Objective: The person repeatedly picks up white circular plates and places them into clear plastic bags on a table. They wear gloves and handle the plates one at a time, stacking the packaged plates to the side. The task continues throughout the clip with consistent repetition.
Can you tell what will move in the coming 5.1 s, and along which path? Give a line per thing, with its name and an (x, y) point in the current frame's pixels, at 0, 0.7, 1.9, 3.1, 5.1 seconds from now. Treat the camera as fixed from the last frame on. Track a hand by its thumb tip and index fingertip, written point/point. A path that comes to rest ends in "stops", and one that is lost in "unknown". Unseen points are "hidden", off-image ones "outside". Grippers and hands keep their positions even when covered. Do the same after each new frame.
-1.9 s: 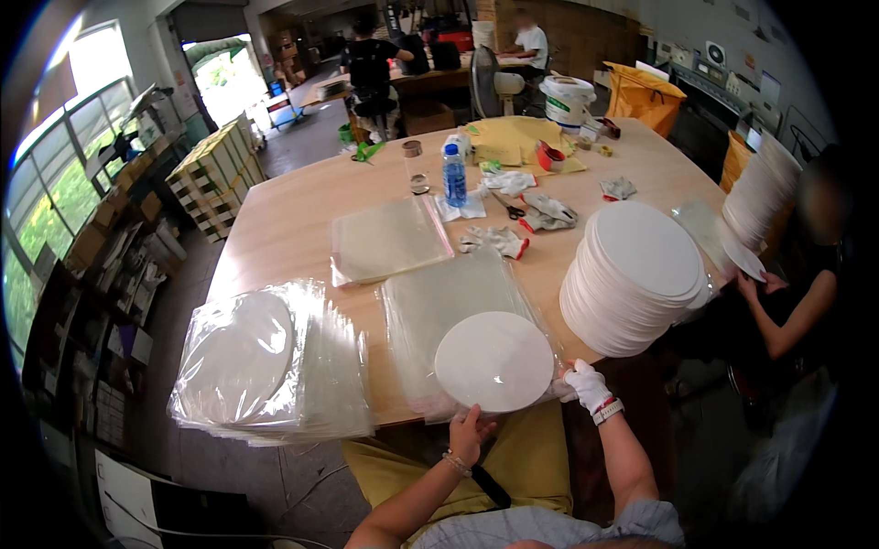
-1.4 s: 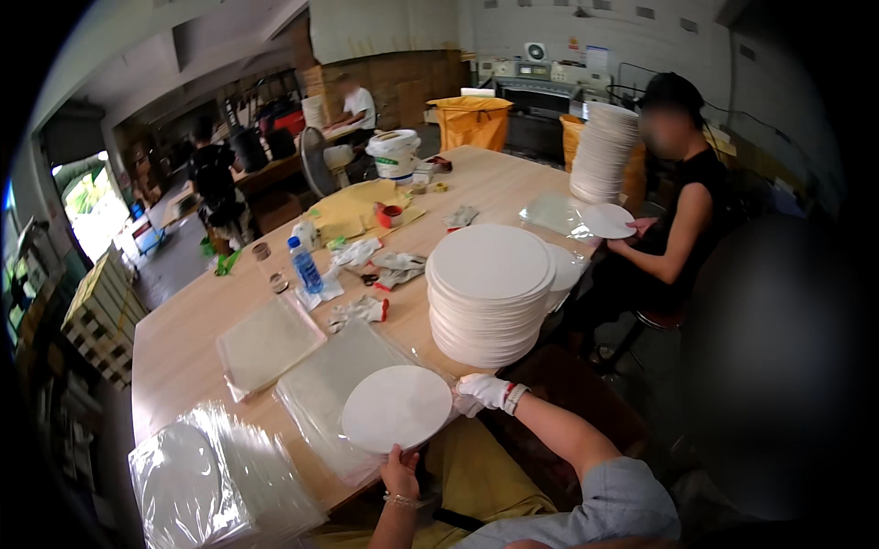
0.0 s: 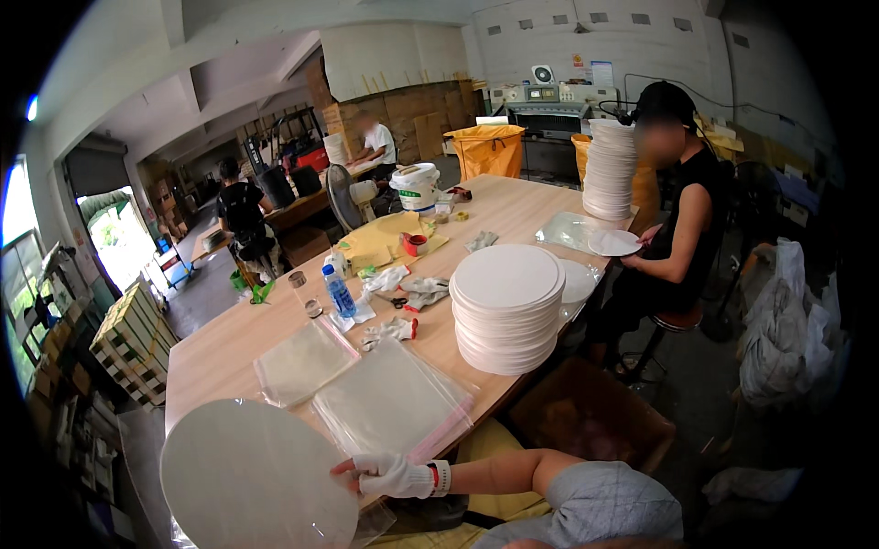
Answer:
white round plate in clear plastic bag: (258, 483) (181, 450) (215, 475) stops
white round plate: (507, 276) (507, 276) (507, 276) (499, 267) (455, 398)
left hand: outside (183, 521)/(158, 500) (310, 544)/(298, 532) (352, 529)/(341, 521) (392, 455)/(373, 433)
right hand: (360, 483)/(334, 471) (261, 447)/(244, 435) (571, 287)/(567, 290) (543, 257)/(541, 259) (518, 398)/(507, 391)

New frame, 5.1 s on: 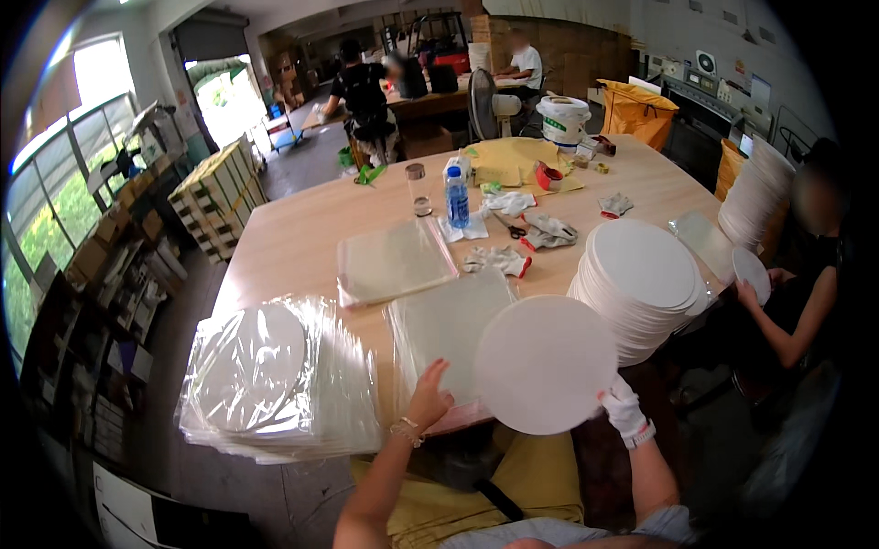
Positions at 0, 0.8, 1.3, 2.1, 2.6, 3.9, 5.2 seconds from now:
white round plate: (545, 364) (512, 392) (513, 375) (493, 354) (490, 351) (490, 351) (491, 375)
clear plastic bag: (453, 343) (473, 341) (475, 343) (488, 355) (479, 358) (475, 366) (478, 375)
left hand: (452, 394)/(443, 364) (432, 375)/(431, 377) (496, 391)/(495, 388) (493, 435)/(496, 432) (450, 435)/(459, 434) (429, 444)/(448, 447) (437, 419)/(432, 426)
right hand: (602, 392)/(596, 380) (548, 437)/(550, 423) (544, 424)/(545, 411) (520, 398)/(513, 398) (538, 413)/(530, 418) (570, 413)/(576, 392) (558, 385)/(569, 393)

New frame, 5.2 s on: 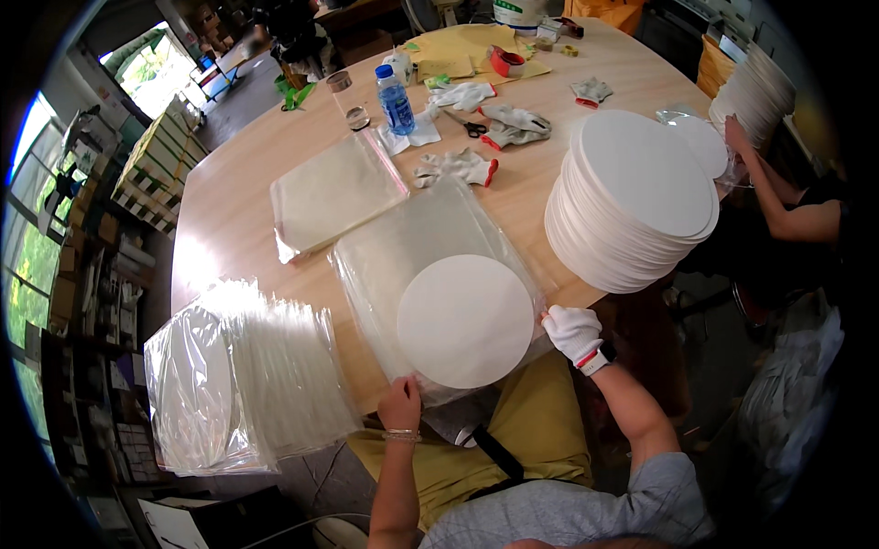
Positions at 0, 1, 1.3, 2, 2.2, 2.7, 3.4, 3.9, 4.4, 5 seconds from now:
white round plate: (464, 321) (474, 349) (405, 360) (187, 389) stops
clear plastic bag: (450, 318) (464, 336) (414, 347) (204, 386) stops
white round plate: (647, 173) (647, 173) (647, 173) (647, 173) (647, 173) (647, 173) (657, 167) (628, 131) (435, 300) (552, 329)
left hand: (413, 377)/(410, 384) (463, 402)/(467, 399) (409, 457)/(402, 443) (211, 413)/(195, 386) (214, 417)/(195, 391) (264, 513)/(224, 480) (304, 512)/(298, 499) (406, 398)/(401, 390) (397, 332)/(375, 319) (441, 338)/(439, 326)
right hand: (546, 317)/(560, 325) (548, 347)/(551, 329) (502, 365)/(491, 336) (246, 368)/(235, 363) (404, 336)/(390, 330) (713, 232)/(706, 232) (723, 199)/(717, 200) (699, 195)/(704, 179) (506, 298)/(502, 264) (621, 348)/(611, 328)

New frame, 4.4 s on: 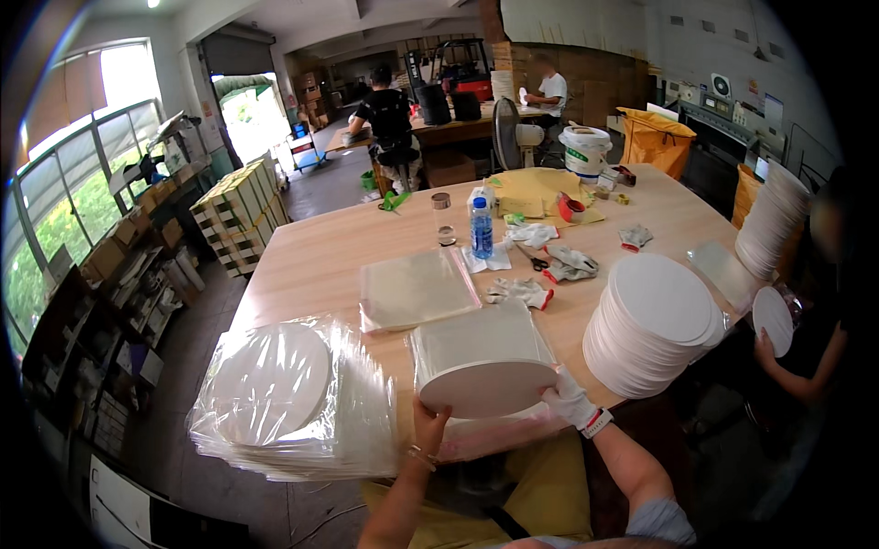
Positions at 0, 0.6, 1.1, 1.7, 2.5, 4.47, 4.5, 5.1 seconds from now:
white round plate: (488, 387) (578, 414) (524, 436) (524, 414) (502, 409) (476, 402) stops
clear plastic bag: (483, 360) (483, 360) (491, 370) (489, 382) (496, 402) (481, 412) (483, 411) (488, 399)
left hand: (451, 405)/(435, 392) (480, 426)/(480, 416) (459, 406)/(454, 402) (498, 423)/(492, 414) (512, 477)/(515, 472) (429, 492)/(449, 495) (426, 493)/(446, 495) (441, 486)/(444, 480)
right hand: (545, 391)/(547, 365) (633, 435)/(626, 419) (568, 462)/(562, 453) (558, 455)/(559, 443) (522, 448)/(522, 439) (639, 460)/(646, 439) (621, 462)/(627, 437) (558, 443)/(558, 439)

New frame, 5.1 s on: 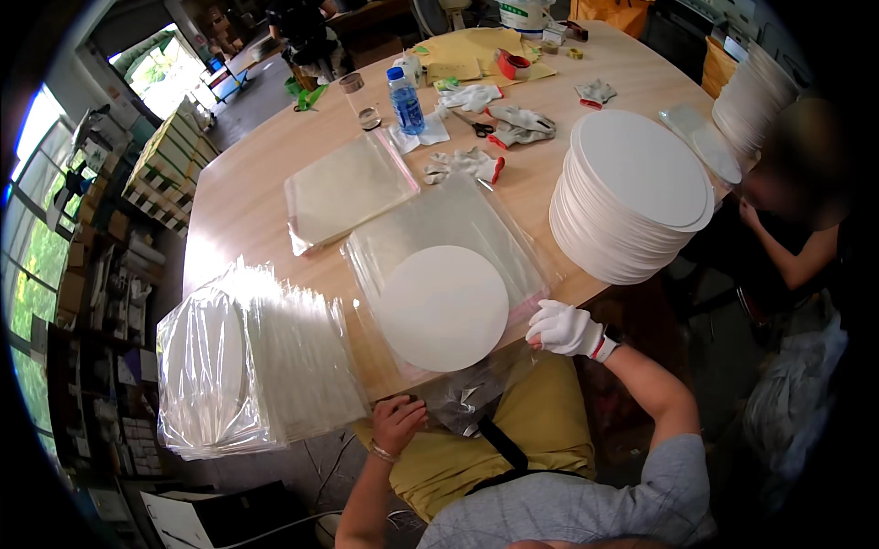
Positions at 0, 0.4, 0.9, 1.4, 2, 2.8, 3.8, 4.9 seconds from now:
white round plate: (442, 307) (457, 321) (458, 322) (461, 318) (448, 333) (199, 333) (205, 362) (205, 362)
clear plastic bag: (439, 316) (444, 318) (445, 319) (452, 316) (445, 328) (186, 357) (205, 364) (205, 364)
white round plate: (644, 167) (644, 167) (644, 167) (644, 167) (644, 167) (644, 167) (658, 169) (445, 273)
left hand: (419, 413)/(420, 407) (399, 388)/(402, 396) (426, 388)/(408, 376) (415, 402)/(421, 401) (425, 391)/(428, 390) (178, 433)/(174, 426) (210, 453)/(190, 425) (399, 331)/(399, 314)
right hand: (537, 347)/(537, 343) (536, 320)/(545, 326) (535, 320)/(544, 327) (536, 315)/(547, 321) (536, 334)/(540, 332) (293, 347)/(274, 335) (697, 241)/(696, 222) (519, 266)/(518, 244)

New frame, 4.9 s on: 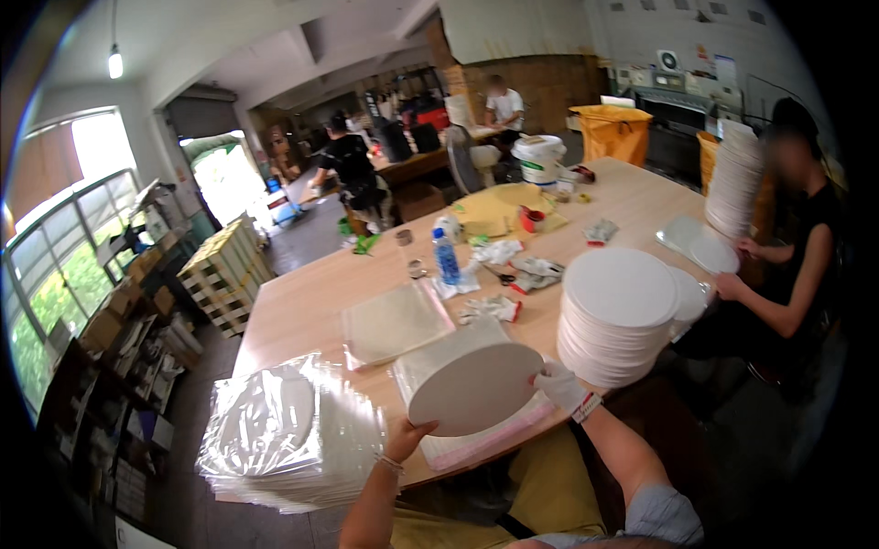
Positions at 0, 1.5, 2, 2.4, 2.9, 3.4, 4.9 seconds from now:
white round plate: (475, 388) (551, 463) (522, 442) (495, 454) (505, 426) (511, 407) (493, 395)
clear plastic bag: (460, 384) (460, 384) (462, 378) (459, 379) (464, 380) (463, 382) (483, 401)
left hand: (436, 425)/(436, 414) (489, 433)/(480, 427) (459, 422)/(457, 414) (447, 431)/(446, 420) (452, 427)/(451, 429) (462, 422)/(457, 417) (473, 480)/(487, 480)
right hand: (532, 378)/(533, 363) (607, 459)/(597, 460) (573, 454)/(566, 448) (555, 459)/(547, 456) (554, 448)/(549, 442) (554, 428)/(552, 420) (558, 430)/(555, 432)

